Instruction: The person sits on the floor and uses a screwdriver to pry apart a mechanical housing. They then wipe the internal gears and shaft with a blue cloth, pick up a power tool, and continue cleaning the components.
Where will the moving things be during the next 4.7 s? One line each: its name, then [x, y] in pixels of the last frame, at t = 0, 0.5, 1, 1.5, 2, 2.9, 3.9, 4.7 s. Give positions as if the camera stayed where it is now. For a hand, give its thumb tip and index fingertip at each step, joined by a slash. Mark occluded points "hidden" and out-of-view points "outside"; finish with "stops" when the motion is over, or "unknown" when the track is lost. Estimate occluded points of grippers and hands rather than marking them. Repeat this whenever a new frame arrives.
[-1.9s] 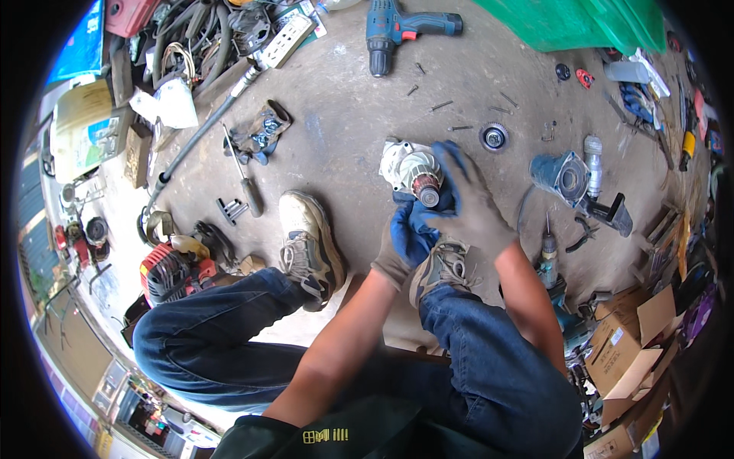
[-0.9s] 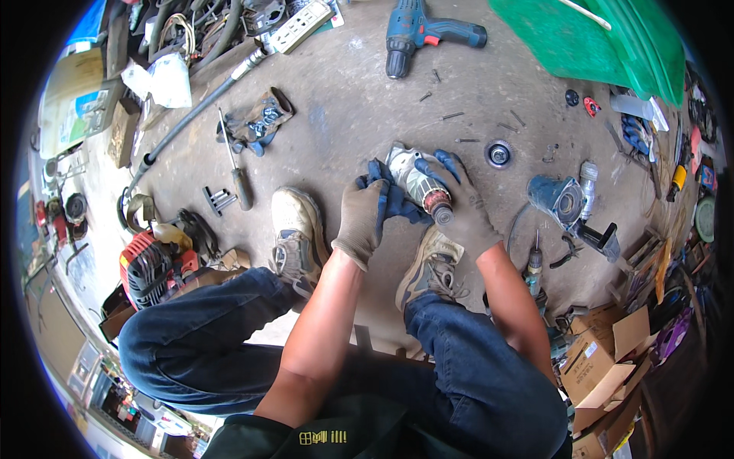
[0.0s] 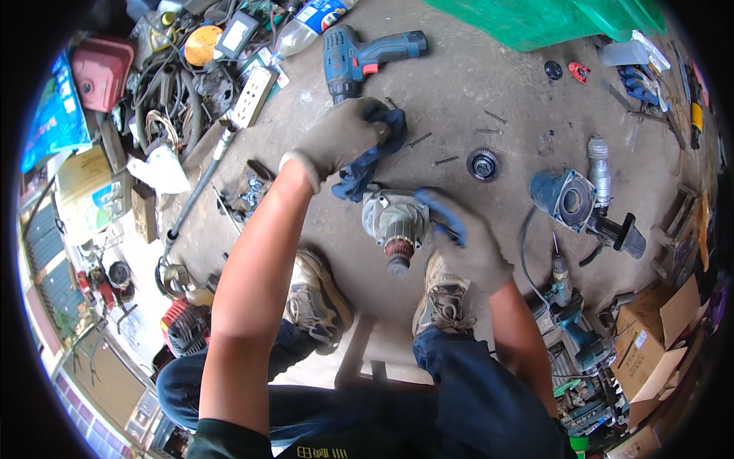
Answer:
grey metal gear housing with armature: [396, 225] [396, 225] [397, 236] [403, 234] [412, 231] [377, 269] [402, 214] [402, 215]
blue cloth: [369, 158] [407, 126] [382, 178] [351, 199] [359, 208] [245, 260] [296, 214] [282, 176]
left hand: [385, 129]/[383, 115] [345, 214]/[343, 186] [415, 262]/[378, 236] [427, 256]/[393, 228] [439, 252]/[408, 225] [280, 218]/[263, 179] [334, 211]/[299, 196] [318, 196]/[303, 169]
right hand: [427, 233]/[422, 185] [426, 154]/[404, 117] [402, 193]/[386, 187] [391, 199]/[371, 168] [383, 213]/[376, 183] [296, 225]/[273, 172] [414, 238]/[420, 182] [411, 237]/[421, 182]

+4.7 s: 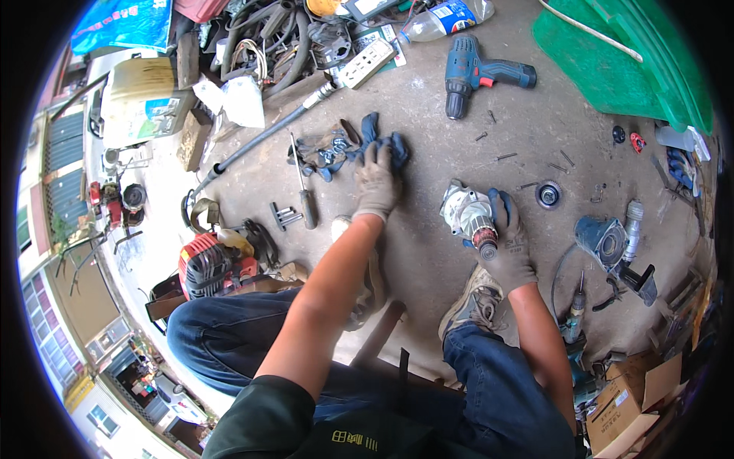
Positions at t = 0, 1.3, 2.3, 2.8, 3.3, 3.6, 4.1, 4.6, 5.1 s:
grey metal gear housing with armature: [470, 216] [457, 214] [438, 230] [467, 195] [459, 184] [461, 184] [452, 177] [454, 176] [505, 215]
blue cloth: [381, 143] [407, 216] stops
screwdriver with black and yellow handle: hidden [505, 255] [519, 268] [516, 267] [515, 267] [514, 264] [514, 264] [527, 257] [538, 268]
left hand: [391, 176]/[387, 146] [438, 231]/[445, 220] [436, 230]/[443, 255] [458, 213]/[444, 189] [444, 197]/[437, 154] [443, 193]/[437, 154] [434, 188]/[420, 153] [440, 179]/[436, 167] [498, 223]/[482, 208]
right hand: [472, 238]/[498, 191] [513, 272]/[521, 259] [516, 283]/[530, 274] [514, 282]/[528, 274] [514, 282]/[527, 273] [512, 280]/[526, 273] [514, 277]/[527, 271] [513, 273]/[532, 255] [508, 232]/[511, 211]

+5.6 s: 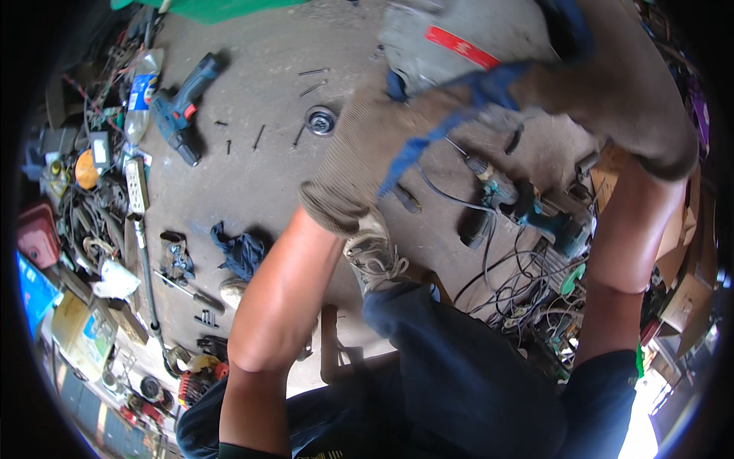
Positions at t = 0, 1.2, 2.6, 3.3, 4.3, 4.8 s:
grey metal gear housing with armature: [470, 48] [415, 79] [436, 90] [462, 91] [464, 68] [462, 134]
blue motor housing with black handle: hidden hidden hidden [439, 91] [438, 97] [385, 179]
left hand: [451, 131]/[433, 79] [415, 108]/[416, 95] [450, 154]/[397, 93] [445, 124]/[410, 66] [443, 129]/[413, 65] [390, 213]/[378, 143]
right hand: [493, 93]/outside [471, 102]/[448, 31] [471, 126]/[436, 37] [494, 124]/[458, 46] [494, 103]/[466, 40] [488, 163]/[464, 101]

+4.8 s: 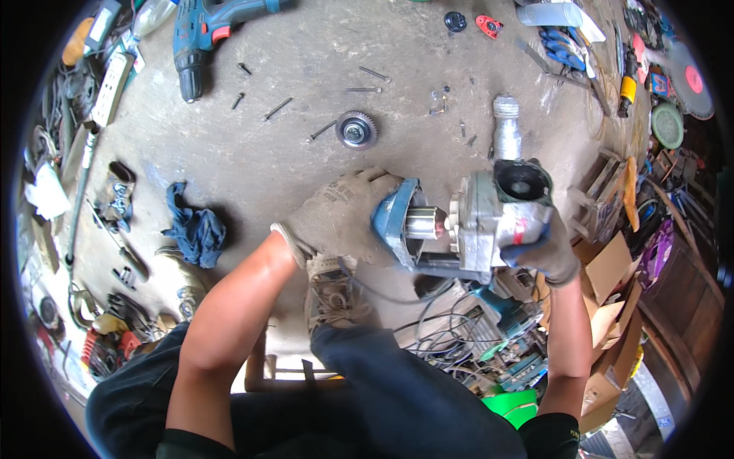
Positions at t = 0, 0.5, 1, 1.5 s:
grey metal gear housing with armature: [493, 220] [470, 235] [453, 246] [454, 251]
blue motor housing with black handle: [397, 223] [387, 220] [373, 222] [380, 224]
left hand: [388, 259]/[403, 182] [380, 243]/[384, 175] [369, 249]/[375, 187] [375, 245]/[382, 187]
right hand: [508, 259]/[505, 190] [472, 277]/[483, 208] [448, 288]/[473, 224] [443, 293]/[479, 237]

